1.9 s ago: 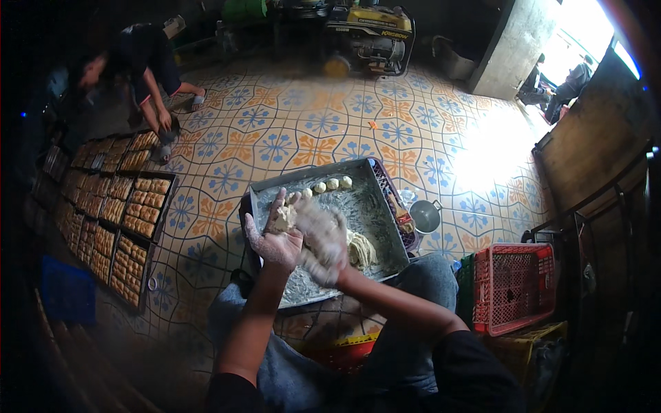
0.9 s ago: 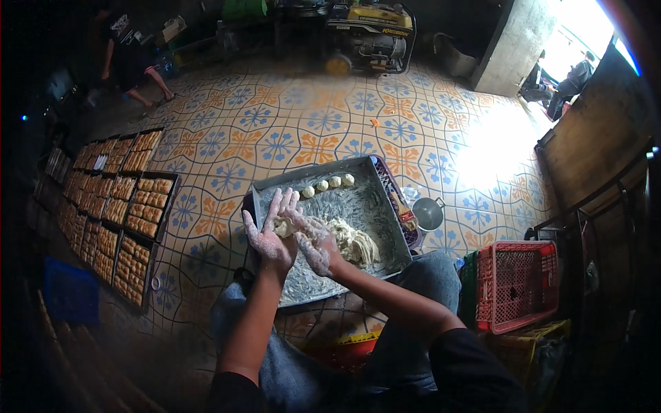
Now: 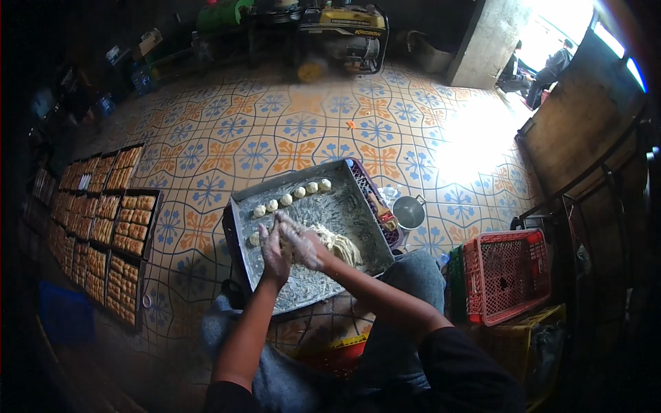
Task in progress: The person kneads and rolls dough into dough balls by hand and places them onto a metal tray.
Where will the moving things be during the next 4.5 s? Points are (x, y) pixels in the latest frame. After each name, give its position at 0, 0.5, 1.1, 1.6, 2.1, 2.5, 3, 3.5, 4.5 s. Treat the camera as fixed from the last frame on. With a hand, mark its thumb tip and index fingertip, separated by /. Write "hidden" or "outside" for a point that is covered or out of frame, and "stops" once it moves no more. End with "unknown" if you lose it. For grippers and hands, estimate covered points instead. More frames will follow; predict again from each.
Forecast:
small piece of pale dough: (286, 246) (294, 248) (302, 251) (301, 248) (299, 245) (298, 242) hidden hidden hidden
left hand: (279, 234)/(281, 217) (270, 232)/(291, 227) (282, 232)/(301, 229) (253, 232)/(292, 220) (242, 231)/(287, 208) (244, 233)/(291, 206) (261, 230)/(289, 215) (247, 233)/(297, 219) (252, 238)/(302, 225)
right hand: (282, 227)/(281, 215) (284, 244)/(279, 228) (298, 221)/(294, 241) (283, 256)/(275, 237) (274, 271)/(266, 241) (307, 208)/(293, 197) (279, 229)/(274, 217) (270, 256)/(269, 241) (286, 260)/(276, 241)

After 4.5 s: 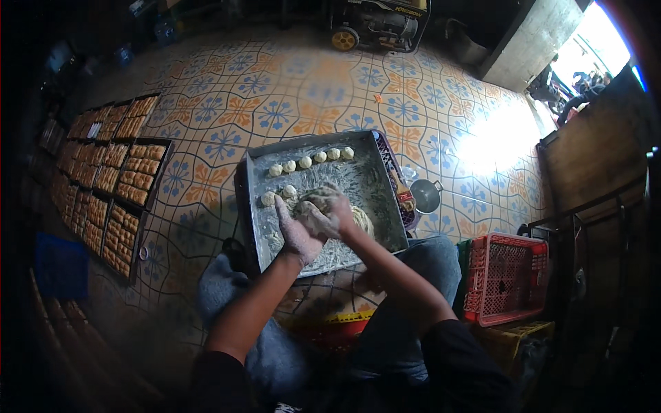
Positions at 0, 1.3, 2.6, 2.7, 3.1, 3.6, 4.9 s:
small piece of pale dough: hidden hidden (314, 201) (314, 194) (322, 195) (338, 204) (328, 197)
left hand: (270, 196)/(325, 190) (262, 190)/(324, 182) (271, 186)/(322, 176) (271, 185)/(320, 177) (273, 185)/(319, 176) (284, 192)/(331, 188) (336, 190)/(340, 187)
right hand: (302, 225)/(295, 202) (297, 229)/(292, 212) (295, 207)/(306, 177) (294, 201)/(310, 168) (298, 201)/(317, 161) (348, 156)/(354, 148) (327, 169)/(351, 138)

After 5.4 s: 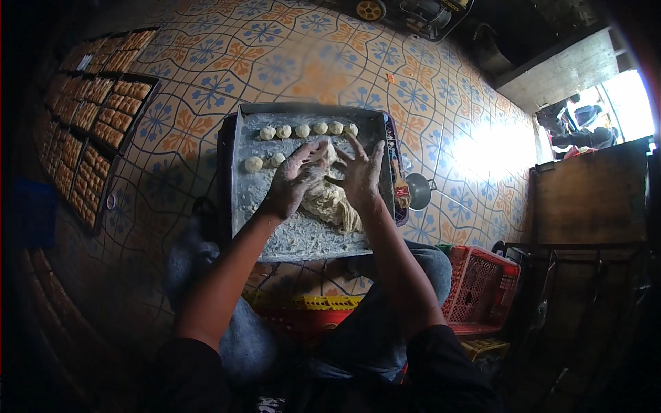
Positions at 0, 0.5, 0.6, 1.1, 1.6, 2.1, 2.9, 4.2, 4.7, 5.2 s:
small piece of pale dough: (325, 156) (325, 166) (325, 168) (325, 178) (322, 166) hidden hidden hidden hidden hidden
left hand: (325, 165)/(331, 149) (353, 232)/(357, 189) (355, 229)/(359, 184) (327, 171)/(319, 140) (292, 141)/(311, 150) (255, 149)/(312, 135) (246, 151)/(319, 143) (258, 154)/(321, 152) (281, 164)/(330, 169) (260, 159)/(328, 154)
right hand: (382, 141)/(350, 134) (379, 147)/(349, 141) (376, 149)/(345, 145) (338, 149)/(322, 164) (330, 144)/(314, 141) (287, 210)/(288, 176) (270, 186)/(284, 154) (293, 208)/(290, 164) (308, 183)/(308, 161) (276, 171)/(300, 148)

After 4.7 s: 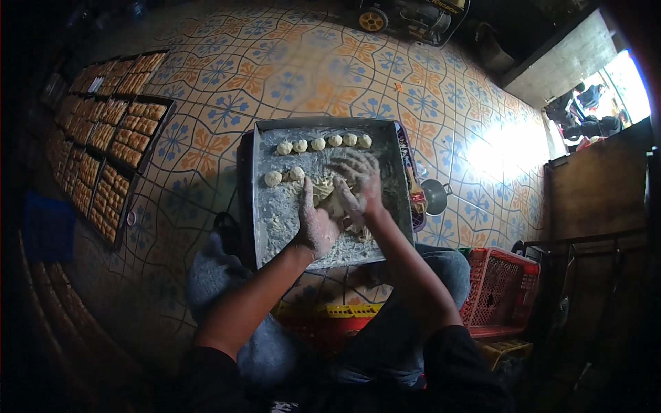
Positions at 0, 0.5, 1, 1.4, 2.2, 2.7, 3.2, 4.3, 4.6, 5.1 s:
small piece of pale dough: hidden hidden hidden hidden hidden (319, 198) (312, 185) (297, 188) (298, 203) (299, 191)
left hand: (295, 176)/(342, 179) (274, 172)/(339, 164) (254, 170)/(332, 154) (246, 171)/(322, 151) (279, 170)/(338, 168) (253, 173)/(313, 154) (233, 166)/(305, 134) (226, 168)/(280, 139) (222, 163)/(290, 131) (240, 168)/(315, 153)
right hand: (322, 193)/(320, 172) (291, 183)/(312, 160) (292, 227)/(291, 189) (291, 209)/(305, 171) (307, 219)/(300, 192) (331, 192)/(322, 151) (318, 197)/(320, 156) (304, 204)/(300, 177) (345, 180)/(311, 157) (332, 211)/(326, 194)

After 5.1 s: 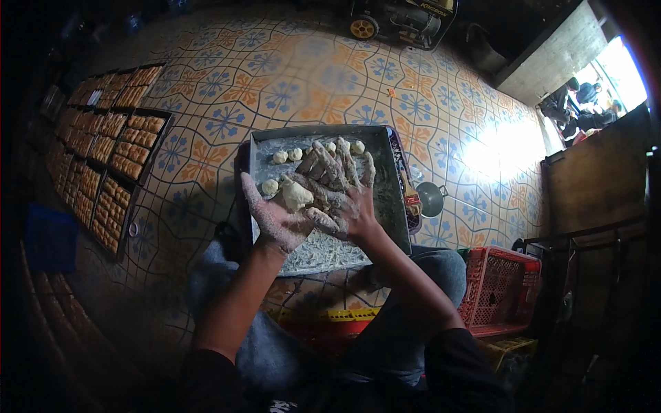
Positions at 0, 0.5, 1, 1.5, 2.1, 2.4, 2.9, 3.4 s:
small piece of pale dough: (295, 196) (288, 200) hidden hidden hidden hidden (318, 207) hidden
left hand: (239, 175)/(309, 160) (222, 173)/(317, 155) (332, 212)/(341, 170) (263, 181)/(314, 168) (269, 188)/(325, 177) (282, 190)/(331, 185) (290, 187)/(334, 187) (277, 186)/(329, 177)
right hand: (329, 215)/(323, 199) (347, 176)/(352, 161) (359, 174)/(312, 165) (294, 229)/(285, 207) (290, 212)/(285, 181) (310, 211)/(306, 196) (304, 204)/(300, 179) (285, 244)/(273, 210)

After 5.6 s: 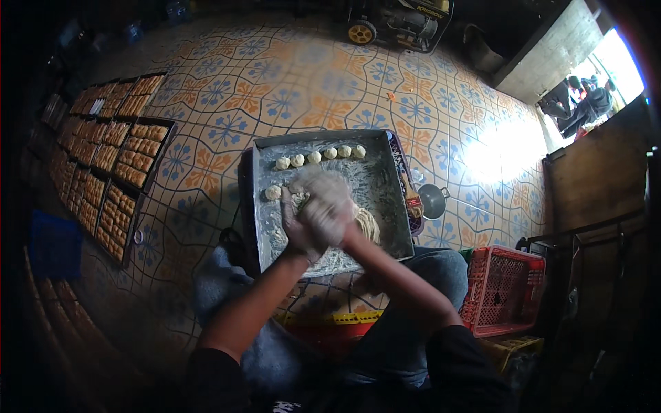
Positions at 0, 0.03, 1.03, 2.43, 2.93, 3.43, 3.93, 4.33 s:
small piece of pale dough: hidden hidden (316, 206) (335, 197) hidden hidden hidden hidden
left hand: (285, 190)/(331, 179) (282, 189)/(329, 175) (278, 184)/(329, 176) (306, 193)/(324, 175) (321, 197)/(326, 176) (303, 196)/(334, 191) (288, 200)/(314, 185) (284, 191)/(312, 176)
right hand: (308, 201)/(308, 178) (302, 201)/(307, 179) (377, 158)/(352, 146) (326, 188)/(332, 153) (398, 152)/(373, 138) (330, 166)/(340, 135) (295, 198)/(296, 168) (300, 221)/(294, 184)

